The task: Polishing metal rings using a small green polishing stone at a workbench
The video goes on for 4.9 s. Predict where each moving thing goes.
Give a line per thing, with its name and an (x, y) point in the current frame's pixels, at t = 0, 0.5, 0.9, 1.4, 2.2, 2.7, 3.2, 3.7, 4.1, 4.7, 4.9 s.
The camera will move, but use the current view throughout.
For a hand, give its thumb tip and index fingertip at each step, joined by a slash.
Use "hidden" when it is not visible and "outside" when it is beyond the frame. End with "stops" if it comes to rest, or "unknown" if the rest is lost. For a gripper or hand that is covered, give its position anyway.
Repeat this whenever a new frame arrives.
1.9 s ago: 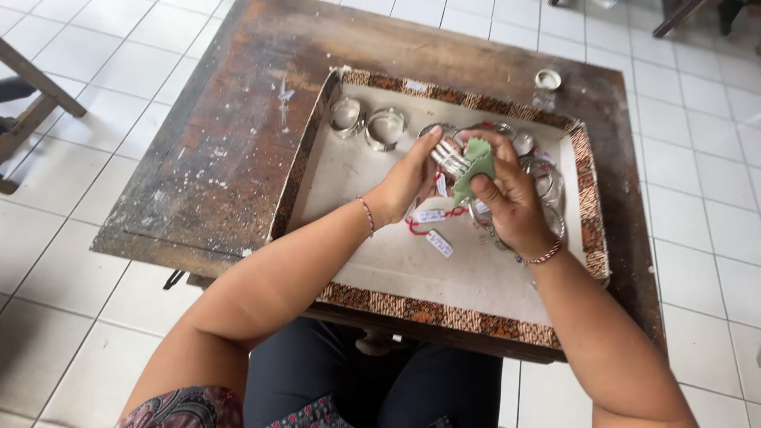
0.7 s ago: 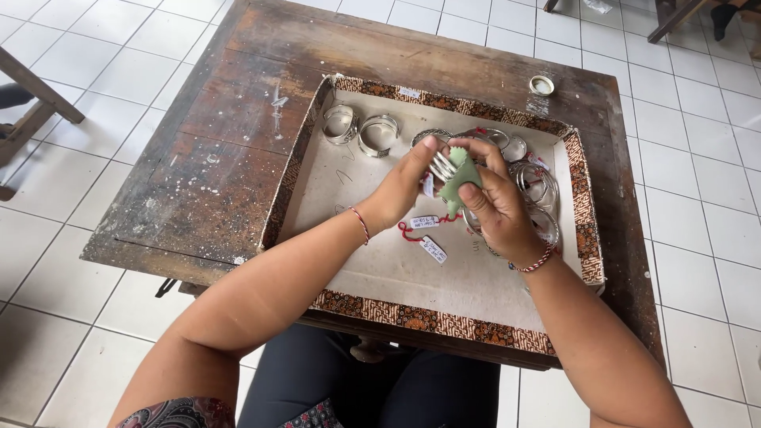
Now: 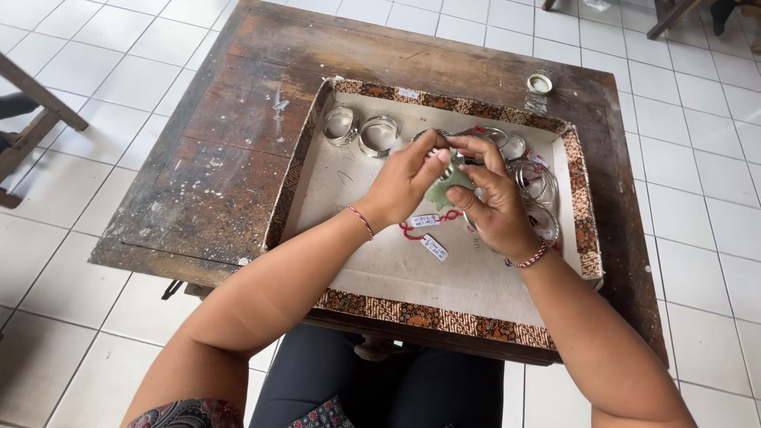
green polishing cloth: (449, 185) (457, 183) (457, 181) (455, 185) (459, 187) (455, 187) (457, 183) (458, 182) (458, 182) (475, 180) (465, 183)
left hand: (447, 153)/(452, 149) (457, 163)/(457, 157) (453, 150)/(444, 138) (446, 160)/(447, 165) (451, 157)/(454, 157) (443, 148)/(454, 152) (453, 152)/(456, 155) (446, 139)/(452, 142) (454, 161)/(455, 167) (443, 138)/(461, 143) (446, 150)/(459, 150)
right hand: (448, 190)/(442, 181) (454, 186)/(443, 182) (456, 188)/(453, 192) (452, 192)/(449, 192) (455, 192)/(443, 176) (452, 193)/(443, 193) (458, 185)/(446, 187) (456, 188)/(446, 196) (459, 185)/(446, 192) (470, 190)/(457, 198) (466, 189)/(460, 199)

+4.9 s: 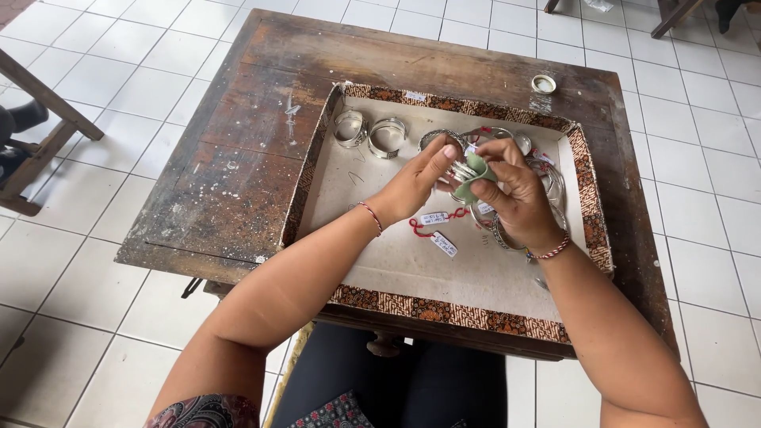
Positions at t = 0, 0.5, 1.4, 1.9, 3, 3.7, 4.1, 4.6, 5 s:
left hand: (455, 147)/(467, 148) (458, 154)/(462, 158) (460, 160)/(457, 157) (453, 146)/(455, 152) (458, 146)/(462, 144) (463, 162)/(466, 160) (464, 162)/(467, 158) (453, 151)/(461, 156) (451, 147)/(459, 153)
right hand: (475, 183)/(470, 194) (472, 179)/(471, 186) (467, 186)/(469, 194) (461, 187)/(465, 182) (458, 195)/(466, 195) (473, 170)/(473, 188) (467, 180)/(473, 195) (467, 182)/(472, 195) (502, 156)/(477, 184)

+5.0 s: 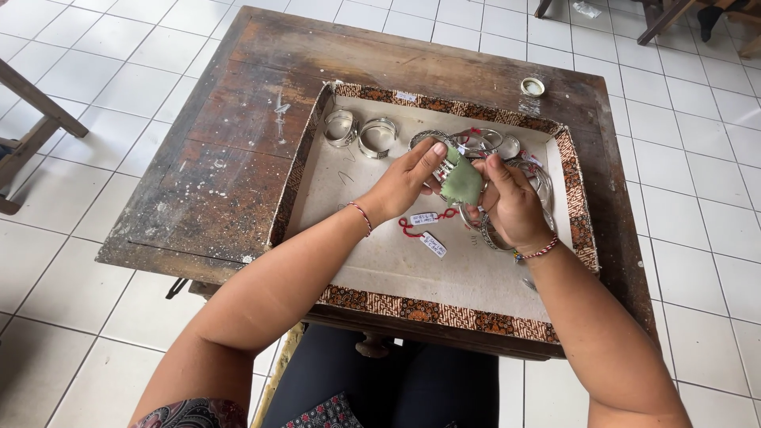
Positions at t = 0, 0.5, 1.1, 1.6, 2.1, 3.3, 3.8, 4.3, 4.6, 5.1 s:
green polishing cloth: (461, 178) (442, 190) (451, 194) (450, 188) (450, 192) (455, 196) (456, 192) (450, 188) stops
right hand: (491, 157)/(466, 184) (453, 183)/(453, 193) (456, 179)/(458, 190) (461, 175)/(461, 193) (457, 180)/(457, 194) (453, 179)/(455, 193) (452, 179)/(457, 193) (448, 182)/(453, 200) (455, 185)/(456, 196) (454, 183)/(460, 197)

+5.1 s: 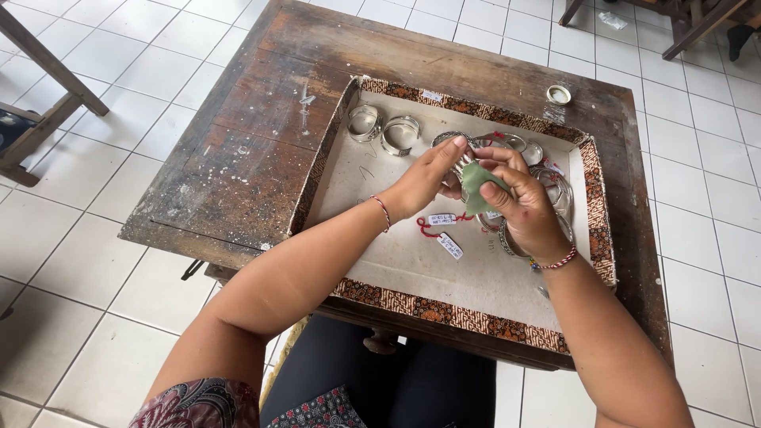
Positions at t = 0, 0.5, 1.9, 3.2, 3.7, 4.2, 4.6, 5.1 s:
left hand: (462, 141)/(474, 145) (471, 154)/(478, 162) (474, 157)/(473, 164) (470, 153)/(473, 165) (469, 150)/(472, 161) (474, 157)/(476, 169) (473, 156)/(475, 163) (471, 153)/(473, 163)

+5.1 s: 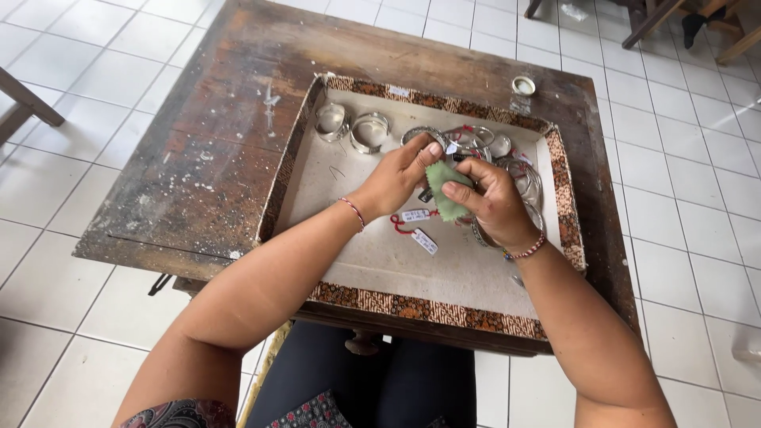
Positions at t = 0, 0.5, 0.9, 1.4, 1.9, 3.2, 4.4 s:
right hand: (438, 184)/(443, 190) (443, 183)/(447, 189) (449, 175)/(452, 188) (451, 176)/(454, 189) (455, 170)/(458, 191) (447, 182)/(455, 186) (451, 177)/(455, 189)

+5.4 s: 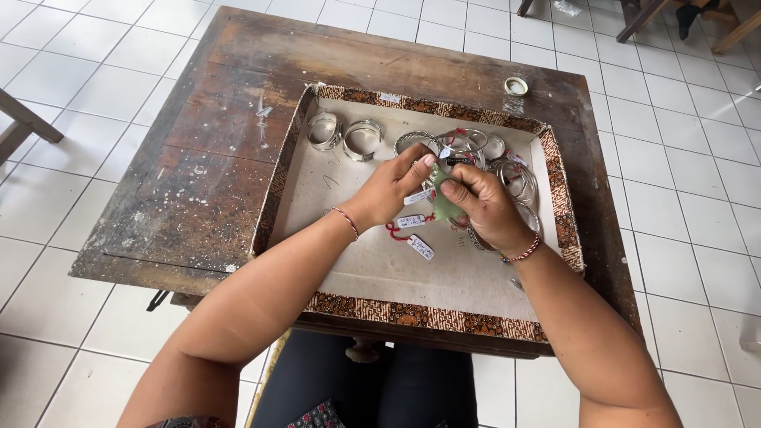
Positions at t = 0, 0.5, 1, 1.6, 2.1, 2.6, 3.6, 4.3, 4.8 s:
green polishing cloth: (445, 196) (444, 195) (442, 194) (448, 195) (455, 185) (440, 193) (453, 190) (451, 190) (441, 189)
left hand: (432, 159)/(436, 164) (433, 159)/(438, 165) (433, 162)/(439, 167) (427, 147)/(438, 163) (423, 146)/(437, 157) (436, 160)/(429, 162) (429, 149)/(438, 152) (427, 153)/(433, 158) (420, 146)/(426, 154)
right hand: (445, 178)/(451, 196) (441, 183)/(449, 194) (442, 183)/(451, 196) (445, 182)/(447, 197) (459, 169)/(454, 189) (429, 198)/(433, 200) (442, 187)/(443, 188) (444, 187)/(443, 189) (460, 170)/(436, 180)

